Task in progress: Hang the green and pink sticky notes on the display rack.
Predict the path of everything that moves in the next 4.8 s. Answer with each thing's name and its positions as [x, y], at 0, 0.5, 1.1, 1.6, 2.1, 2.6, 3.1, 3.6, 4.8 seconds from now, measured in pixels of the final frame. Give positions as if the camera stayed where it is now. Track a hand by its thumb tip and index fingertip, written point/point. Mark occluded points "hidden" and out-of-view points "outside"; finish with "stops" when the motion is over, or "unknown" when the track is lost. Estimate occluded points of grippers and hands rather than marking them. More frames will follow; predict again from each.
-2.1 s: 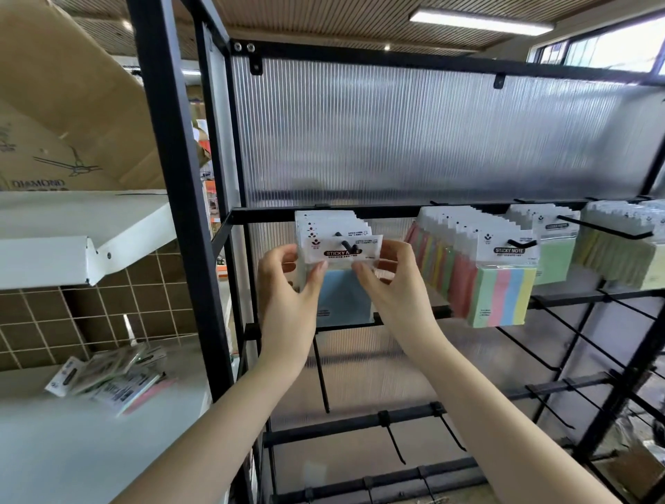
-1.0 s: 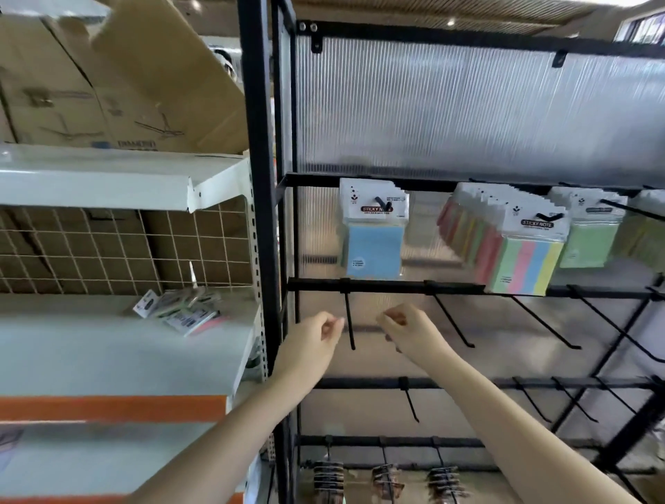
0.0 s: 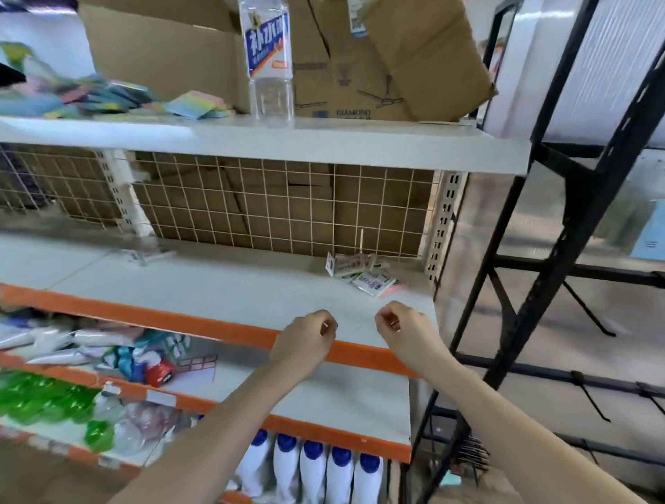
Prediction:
green sticky note pack: hidden hidden hidden [336, 270] [323, 266] [305, 275] [314, 283] [324, 276] outside
pink sticky note pack: [377, 284] [377, 284] [377, 284] [373, 283] [360, 275] [351, 292] [346, 293] [364, 282] outside
left hand: [330, 323]/[337, 325] [311, 300]/[316, 297] [314, 280]/[327, 261] [325, 277]/[321, 276] [316, 265]/[317, 268] [301, 252]/[303, 256] [324, 268]/[323, 266] [327, 259]/[327, 264] outside
right hand: [378, 315]/[377, 319] [358, 297]/[357, 298] [358, 289]/[375, 275] [363, 284]/[375, 278] [368, 279]/[368, 287] [363, 303]/[360, 293] [356, 277]/[356, 277] [374, 269]/[371, 271] outside

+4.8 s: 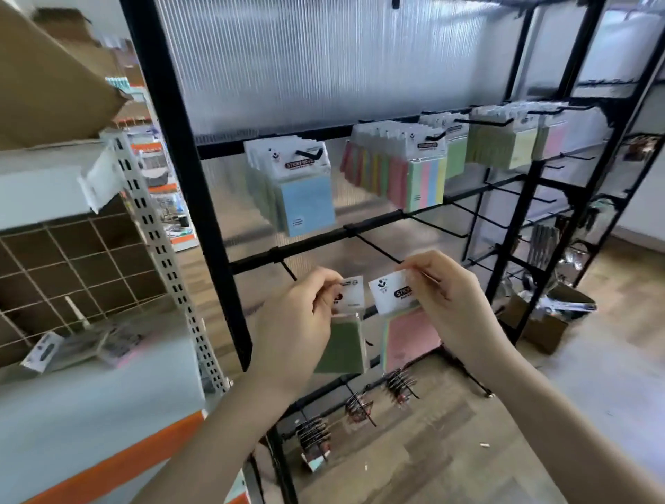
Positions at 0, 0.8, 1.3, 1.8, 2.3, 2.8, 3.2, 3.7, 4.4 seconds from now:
green sticky note pack: [340, 329] [478, 236] [513, 171] [498, 157] [459, 155] [443, 157] stops
pink sticky note pack: [408, 322] [522, 235] [549, 171] [540, 153] [514, 156] [496, 163] [539, 151] [617, 133] [602, 117]
left hand: [336, 284]/[344, 284] [489, 196]/[496, 200] [514, 134]/[514, 136] [510, 112]/[514, 113] [460, 137]/[450, 134] [448, 144]/[449, 140] [531, 133]/[521, 142] [605, 118]/[599, 128] [593, 101]/[587, 111]
right hand: [407, 274]/[395, 272] [501, 200]/[502, 202] [538, 134]/[532, 152] [520, 120]/[512, 140] [487, 124]/[495, 127] [467, 134]/[477, 141] [510, 141]/[511, 140] [593, 127]/[599, 124] [594, 104]/[598, 106]

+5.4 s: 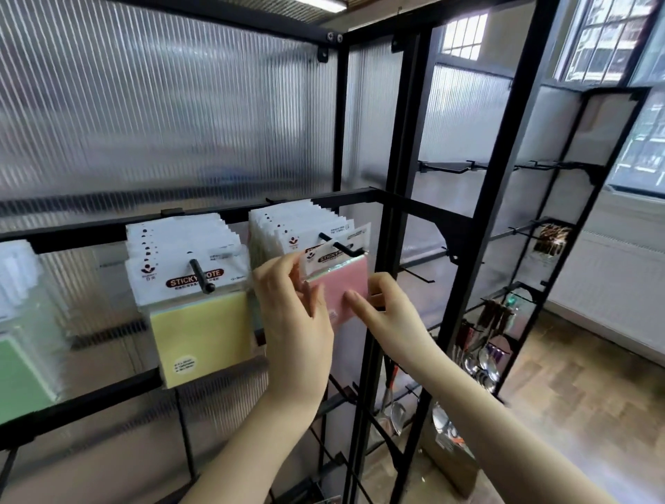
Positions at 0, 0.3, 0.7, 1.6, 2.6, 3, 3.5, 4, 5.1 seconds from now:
left hand: [312, 292]/[297, 260] [316, 329]/[299, 292] [174, 492]/[194, 449] unknown
right hand: [345, 291]/[356, 291] [360, 335]/[361, 340] [225, 448]/[233, 440] unknown

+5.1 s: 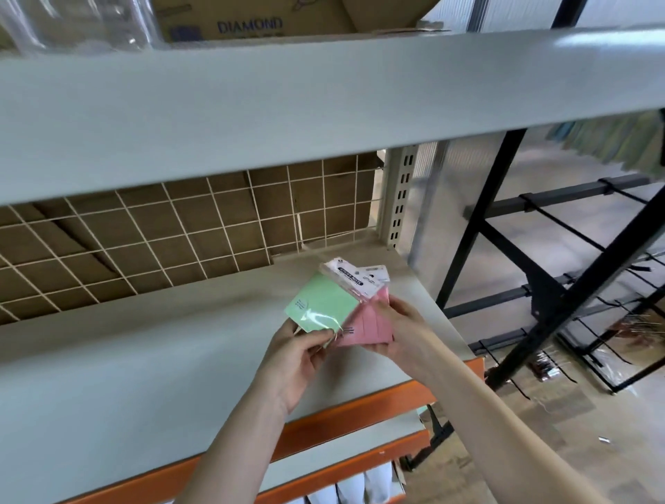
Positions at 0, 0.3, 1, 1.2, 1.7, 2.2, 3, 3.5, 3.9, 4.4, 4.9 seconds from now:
green sticky note pack: [329, 298] [356, 295] [531, 357] [660, 374] outside outside outside outside outside stops
pink sticky note pack: [367, 312] [401, 309] [606, 336] outside outside outside outside outside outside outside outside
left hand: [331, 337]/[326, 308] [369, 337]/[352, 306] [546, 305]/[527, 311] outside/[662, 321] outside outside outside outside outside outside outside
right hand: [367, 302]/[365, 298] [406, 288]/[399, 297] [582, 335]/[591, 319] outside outside outside outside outside outside outside outside

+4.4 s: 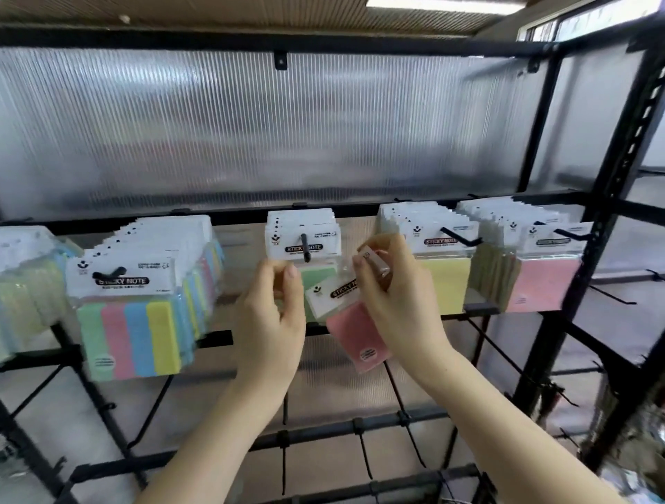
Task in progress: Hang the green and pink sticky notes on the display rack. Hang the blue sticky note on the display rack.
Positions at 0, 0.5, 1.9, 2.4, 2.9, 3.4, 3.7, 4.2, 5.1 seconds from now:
pink sticky note pack: [355, 317] [550, 312] [557, 269] [559, 278] stops
left hand: [293, 266]/[295, 283] [539, 273]/[518, 285] [539, 272]/[528, 255] [500, 336]/[504, 326] [269, 376]/[278, 366] outside outside outside outside
right hand: [355, 256]/[363, 252] [565, 253]/[577, 251] [567, 265]/[585, 255] [530, 338]/[532, 354] [296, 356]/[301, 360] outside outside outside outside

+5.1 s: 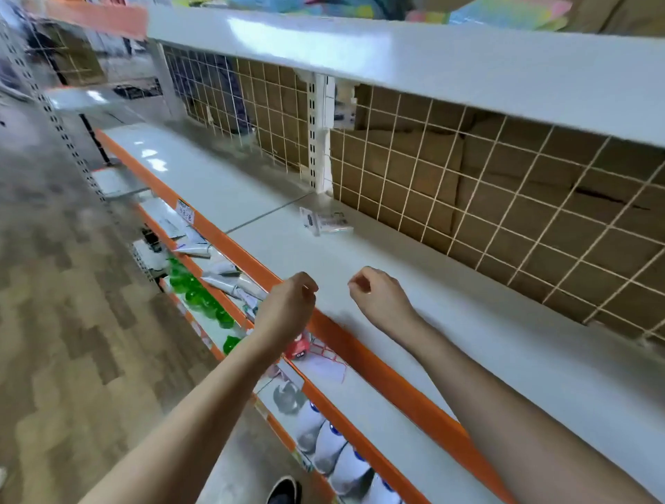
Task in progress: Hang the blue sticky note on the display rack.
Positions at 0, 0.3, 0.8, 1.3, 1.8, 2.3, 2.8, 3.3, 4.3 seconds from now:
blue sticky note pack: [326, 221] [326, 221] [321, 219] [351, 227] [511, 335] hidden hidden hidden hidden
left hand: [304, 290]/[315, 286] [275, 238]/[289, 231] [299, 227]/[306, 214] [344, 219]/[338, 206] [504, 314]/[495, 307] unknown
right hand: [354, 284]/[353, 288] [312, 240]/[320, 232] [315, 229]/[322, 216] [361, 221]/[368, 223] [561, 321]/[551, 340] unknown

